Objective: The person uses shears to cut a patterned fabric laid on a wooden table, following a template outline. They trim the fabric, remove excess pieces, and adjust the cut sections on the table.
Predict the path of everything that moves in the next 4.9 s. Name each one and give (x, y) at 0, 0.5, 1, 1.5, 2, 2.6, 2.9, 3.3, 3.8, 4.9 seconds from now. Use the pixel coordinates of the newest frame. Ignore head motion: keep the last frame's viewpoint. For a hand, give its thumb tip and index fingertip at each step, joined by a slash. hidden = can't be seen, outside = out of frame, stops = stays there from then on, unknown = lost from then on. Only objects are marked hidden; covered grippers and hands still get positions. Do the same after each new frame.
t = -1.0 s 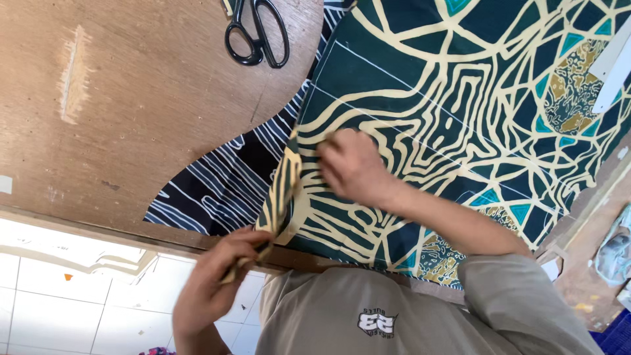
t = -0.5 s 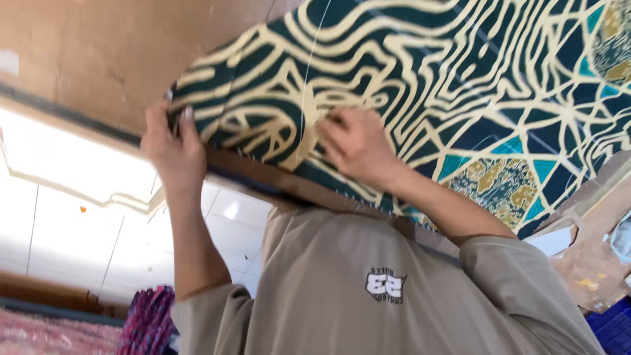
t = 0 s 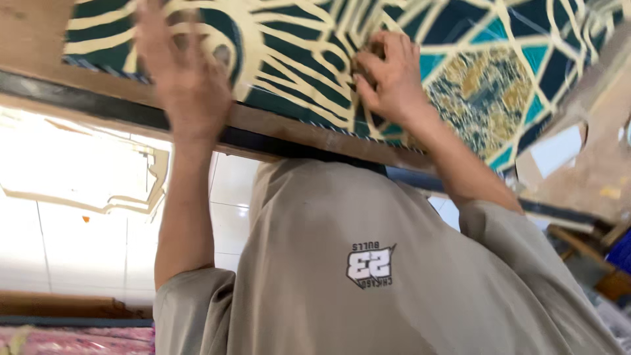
green and cream patterned fabric: (355, 54) (369, 72) (418, 62) (500, 37) (533, 28) (539, 15) (550, 11) (537, 8) (567, 6) (499, 42)
left hand: (214, 62)/(194, 16) (311, 68)/(287, 28) (325, 60)/(333, 39) (470, 150)/(480, 137) (489, 175)/(494, 167) (489, 163)/(495, 159) (494, 163)/(493, 158) (489, 178)/(487, 170) (557, 70)/(585, 55) unknown
right hand: (358, 80)/(358, 62) (471, 136)/(471, 126) (511, 173)/(515, 169) (508, 186)/(517, 178) (519, 181)/(527, 179) (498, 187)/(509, 174) (494, 186)/(503, 174) (493, 186)/(502, 175) (497, 185)/(505, 179) (497, 182)/(499, 174)

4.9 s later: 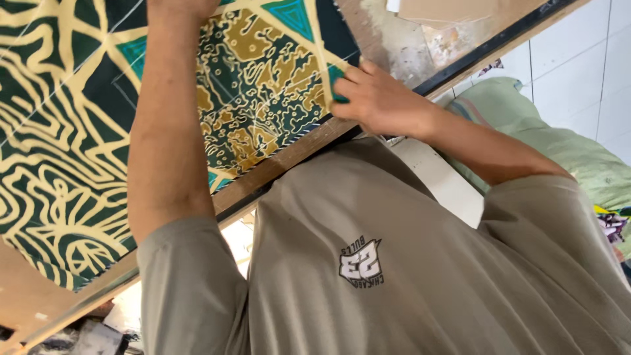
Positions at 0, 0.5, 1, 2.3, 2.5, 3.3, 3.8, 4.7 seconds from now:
green and cream patterned fabric: (118, 99) (67, 49) (13, 41) (72, 83) (73, 93) (62, 57) (60, 18) outside
right hand: (352, 114)/(338, 111) (286, 116)/(270, 71) (285, 110)/(273, 73) (129, 173)/(94, 163) (30, 140)/outside (115, 41)/outside (144, 57)/outside outside

